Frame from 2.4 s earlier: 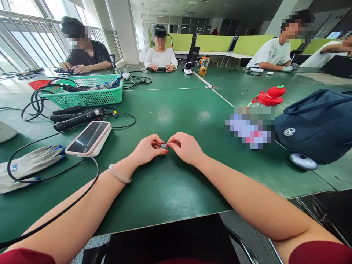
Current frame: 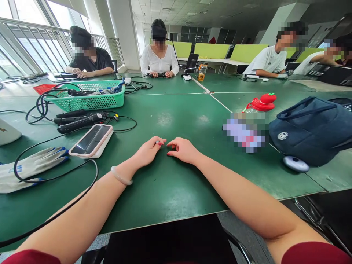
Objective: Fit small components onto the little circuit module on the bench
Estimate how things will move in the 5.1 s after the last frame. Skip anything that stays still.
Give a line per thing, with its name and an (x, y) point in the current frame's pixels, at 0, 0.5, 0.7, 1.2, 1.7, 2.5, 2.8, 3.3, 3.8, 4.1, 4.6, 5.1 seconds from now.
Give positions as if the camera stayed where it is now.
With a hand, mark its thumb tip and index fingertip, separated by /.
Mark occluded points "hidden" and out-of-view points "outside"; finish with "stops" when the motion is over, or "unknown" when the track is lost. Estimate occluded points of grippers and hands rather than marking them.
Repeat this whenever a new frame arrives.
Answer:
small blue circuit module: (160, 143) (160, 144) (159, 143) (158, 142) (162, 144) (165, 146) (165, 147) (165, 146) (166, 147) stops
tiny tan component: hidden hidden hidden hidden hidden hidden (174, 141) (170, 165) stops
left hand: (160, 141)/(161, 144) (164, 144)/(165, 148) (162, 143)/(163, 147) (161, 143)/(164, 141) (163, 147)/(166, 141) (166, 150)/(169, 142) (167, 151)/(169, 142) (166, 151)/(169, 142) (168, 151)/(171, 141) (169, 152)/(171, 138) stops
right hand: (168, 154)/(167, 148) (170, 148)/(168, 142) (174, 142)/(168, 140) (166, 155)/(162, 156) (170, 146)/(168, 148) (168, 141)/(169, 145) (171, 134)/(172, 140) (169, 139)/(172, 143) (167, 144)/(168, 148) (166, 142)/(170, 148) (166, 142)/(171, 147) (166, 145)/(167, 148)

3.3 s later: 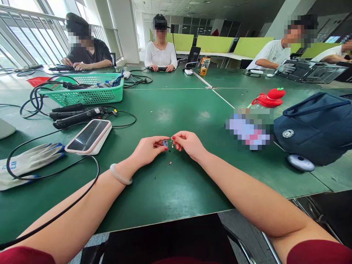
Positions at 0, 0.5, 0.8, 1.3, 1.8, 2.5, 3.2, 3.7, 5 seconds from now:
tiny white component: hidden hidden hidden hidden hidden hidden (179, 147) (173, 152) (173, 152)
right hand: (170, 136)/(173, 140) (167, 141)/(169, 146) (167, 139)/(171, 145) (167, 139)/(172, 145) (167, 142)/(168, 145) (170, 143)/(169, 147) (182, 146)/(179, 146) (175, 145)/(172, 146) (169, 144)/(167, 146)

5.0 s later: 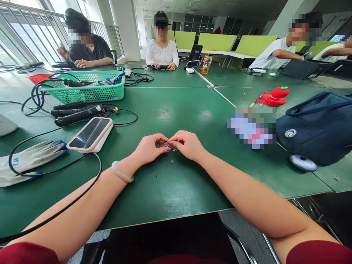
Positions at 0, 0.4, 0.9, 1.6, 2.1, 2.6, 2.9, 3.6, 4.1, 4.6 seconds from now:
right hand: (171, 142)/(168, 145) (171, 149)/(172, 150) (171, 142)/(172, 144) (171, 142)/(171, 143) (171, 139)/(170, 141) (173, 159)/(172, 157) (171, 159)/(171, 162) (171, 144)/(169, 148) (176, 142)/(176, 147) (175, 148)/(178, 150)

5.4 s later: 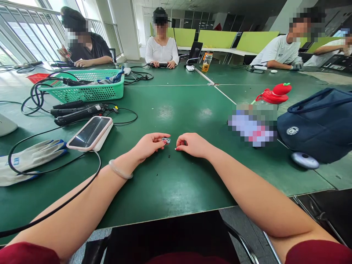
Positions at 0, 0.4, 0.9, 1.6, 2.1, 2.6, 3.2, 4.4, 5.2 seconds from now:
right hand: (177, 148)/(179, 148) (177, 149)/(179, 149) (178, 148)/(179, 149) (171, 143)/(167, 140) (171, 142)/(168, 142) (171, 142)/(168, 141) (171, 144)/(167, 141) (171, 143)/(165, 140) (172, 147)/(173, 147)

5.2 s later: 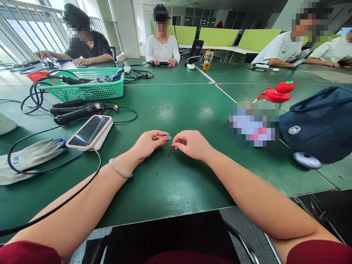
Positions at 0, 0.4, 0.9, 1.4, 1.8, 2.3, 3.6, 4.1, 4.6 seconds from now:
tiny black component: (169, 155) (170, 147) (172, 137) hidden hidden hidden hidden hidden hidden
right hand: (172, 146)/(173, 147) (172, 153)/(171, 155) (173, 138)/(174, 141) (172, 139)/(170, 139) (177, 147)/(178, 148) (176, 145)/(178, 148) (173, 140)/(171, 143) (172, 142)/(172, 140) (166, 146)/(171, 145)

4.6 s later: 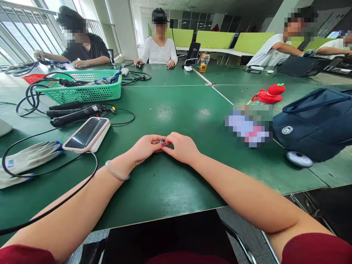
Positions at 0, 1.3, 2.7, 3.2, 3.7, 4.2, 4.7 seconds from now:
small blue circuit module: (162, 143) hidden (150, 134) (162, 138) (162, 144) (157, 137) (161, 139)
left hand: (168, 146)/(171, 142) (123, 132)/(121, 131) (150, 135)/(152, 136) (161, 145)/(162, 148) (165, 142)/(167, 145) (158, 136)/(163, 137) (162, 142)/(167, 135)
right hand: (163, 147)/(168, 147) (174, 134)/(175, 139) (171, 145)/(170, 138) (171, 149)/(170, 138) (171, 151)/(168, 145) (170, 151)/(169, 152) (171, 139)/(168, 139)

